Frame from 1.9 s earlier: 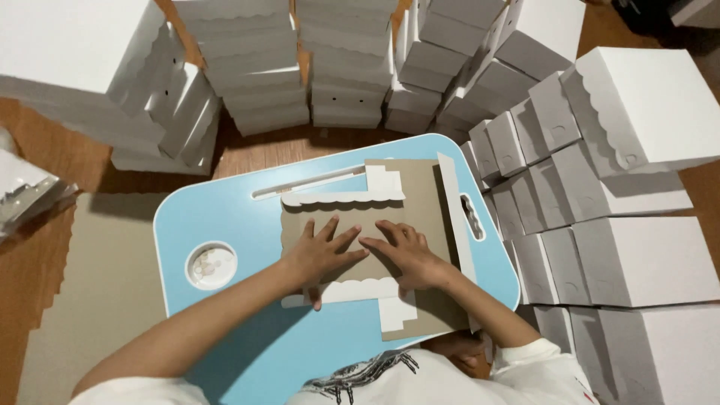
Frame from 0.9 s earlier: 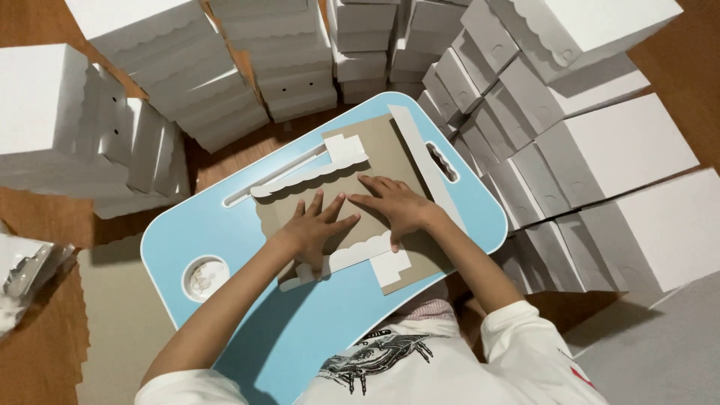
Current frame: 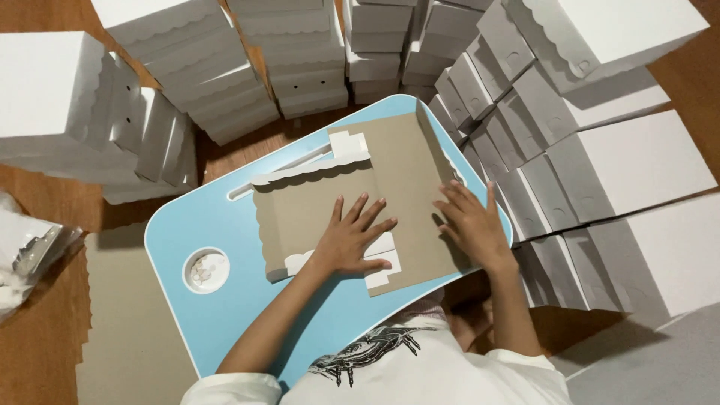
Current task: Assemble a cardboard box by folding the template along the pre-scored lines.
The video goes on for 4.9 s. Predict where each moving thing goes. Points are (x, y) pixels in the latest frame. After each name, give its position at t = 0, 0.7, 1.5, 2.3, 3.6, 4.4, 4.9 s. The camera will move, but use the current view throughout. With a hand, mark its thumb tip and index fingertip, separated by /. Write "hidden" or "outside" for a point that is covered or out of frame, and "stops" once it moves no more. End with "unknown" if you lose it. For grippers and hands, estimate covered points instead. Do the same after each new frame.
brown and white cardboard box template: (369, 207) (334, 229) (330, 227) (332, 223) (325, 227) (335, 227) (334, 231)
left hand: (393, 266)/(395, 220) (386, 279)/(386, 235) (409, 273)/(408, 230) (409, 266)/(409, 226) (409, 266)/(401, 226) (416, 267)/(395, 218) (418, 264)/(405, 218)
right hand: (440, 229)/(434, 205) (447, 290)/(425, 247) (417, 206)/(424, 203) (404, 201)/(398, 192) (399, 188)/(402, 180) (393, 195)/(390, 189) (405, 178)/(400, 174)

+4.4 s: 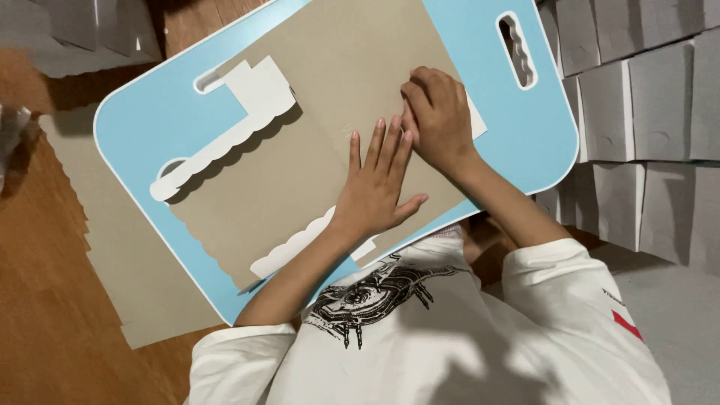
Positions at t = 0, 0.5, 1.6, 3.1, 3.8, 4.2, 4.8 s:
brown and white cardboard box template: (326, 141) (325, 146) (314, 132) (297, 139) (333, 95) (335, 96) (339, 80)
left hand: (427, 194)/(408, 133) (430, 193)/(422, 134) (411, 235)/(392, 182) (260, 242)/(276, 214) (350, 220)/(368, 209) (344, 190)/(353, 186) (364, 129)/(358, 117)
right hand: (410, 97)/(407, 90) (431, 72)/(424, 67) (411, 205)/(403, 132) (441, 203)/(429, 177) (470, 194)/(472, 163) (464, 202)/(484, 161) (451, 196)/(484, 151)

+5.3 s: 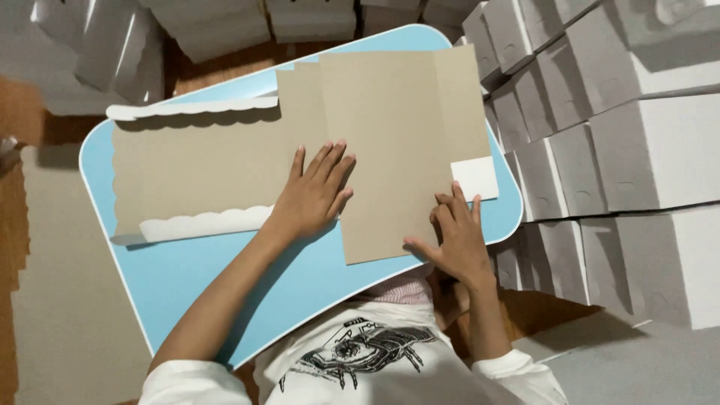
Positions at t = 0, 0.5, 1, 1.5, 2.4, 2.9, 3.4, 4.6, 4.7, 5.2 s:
brown and white cardboard box template: (315, 160) (306, 162) (298, 160) (303, 159) (312, 159) (311, 159) (304, 156) (292, 148) stops
left hand: (353, 188)/(352, 157) (280, 157)/(295, 139) (263, 150)/(284, 135) (288, 170)/(293, 139) (312, 240)/(306, 149) (312, 230)/(300, 143) (300, 205)/(299, 119) (280, 218)/(311, 137) (282, 217)/(313, 138) (279, 201)/(311, 137)
right hand: (402, 243)/(433, 224) (317, 232)/(319, 194) (300, 235)/(290, 230) (306, 220)/(308, 218) (316, 226)/(295, 156) (311, 226)/(293, 157) (296, 222)/(288, 170) (293, 207)/(287, 201) (297, 208)/(288, 202) (308, 208)/(293, 197)

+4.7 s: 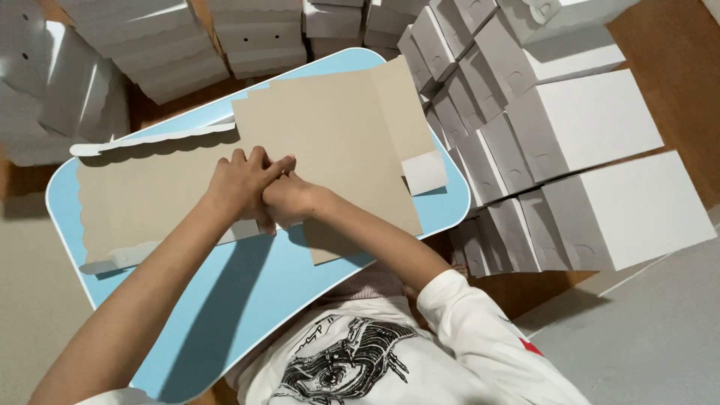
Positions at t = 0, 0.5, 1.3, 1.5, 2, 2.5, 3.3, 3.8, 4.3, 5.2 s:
brown and white cardboard box template: (273, 170) (276, 171) (278, 174) (281, 171) (277, 169) (278, 170) (288, 179) (294, 179) (298, 176) (277, 174)
left hand: (269, 236)/(290, 161) (265, 222)/(289, 161) (261, 242)/(282, 162) (275, 243)/(283, 157) (267, 237)/(268, 148) (274, 238)/(266, 169) (308, 219)/(313, 191) (324, 229)/(325, 199) (343, 259)/(340, 213) (326, 234)/(331, 229)
right hand: (282, 225)/(273, 221) (293, 224)/(278, 216) (302, 222)/(280, 203) (304, 222)/(279, 201) (309, 222)/(268, 192) (296, 229)/(269, 192) (347, 270)/(333, 229) (363, 245)/(368, 220) (407, 207)/(395, 199) (397, 214)/(388, 210)

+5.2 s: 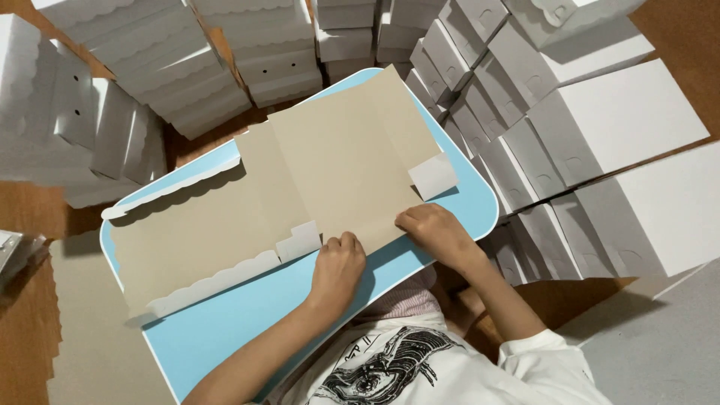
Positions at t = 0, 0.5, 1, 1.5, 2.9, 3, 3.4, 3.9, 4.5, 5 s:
brown and white cardboard box template: (290, 197) (289, 193) (281, 203) (275, 202) (272, 195) (270, 196) (270, 198) (264, 201) (255, 189) (250, 193)
left hand: (342, 252)/(346, 246) (347, 227)/(353, 202) (341, 216)/(340, 199) (353, 231)/(347, 209) (356, 212)/(329, 166) (356, 211)/(328, 166) (345, 213)/(325, 172) (389, 247)/(385, 213) (347, 245)/(328, 185) (340, 228)/(315, 180)
right hand: (412, 227)/(402, 223) (392, 203)/(382, 190) (354, 183)/(371, 182) (357, 163)/(371, 170) (358, 214)/(326, 169) (362, 211)/(327, 168) (345, 213)/(313, 170) (364, 217)/(310, 196) (332, 239)/(315, 217) (339, 234)/(322, 212)

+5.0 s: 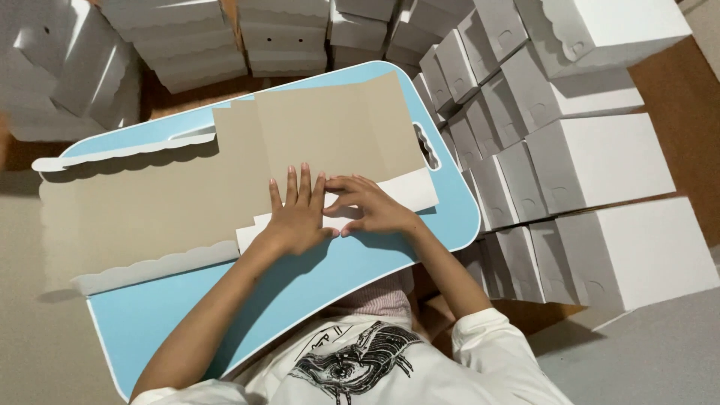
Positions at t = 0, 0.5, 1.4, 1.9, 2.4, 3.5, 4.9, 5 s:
left hand: (339, 232)/(321, 179) (341, 237)/(325, 184) (336, 237)/(330, 182) (328, 240)/(330, 183) (324, 242)/(329, 185) (298, 249)/(320, 188) (309, 252)/(322, 192) (312, 250)/(321, 191)
right hand: (338, 239)/(324, 213) (339, 226)/(332, 192) (359, 232)/(335, 194) (364, 232)/(339, 191) (369, 232)/(342, 179) (380, 234)/(345, 180) (390, 229)/(370, 159) (395, 228)/(378, 158)

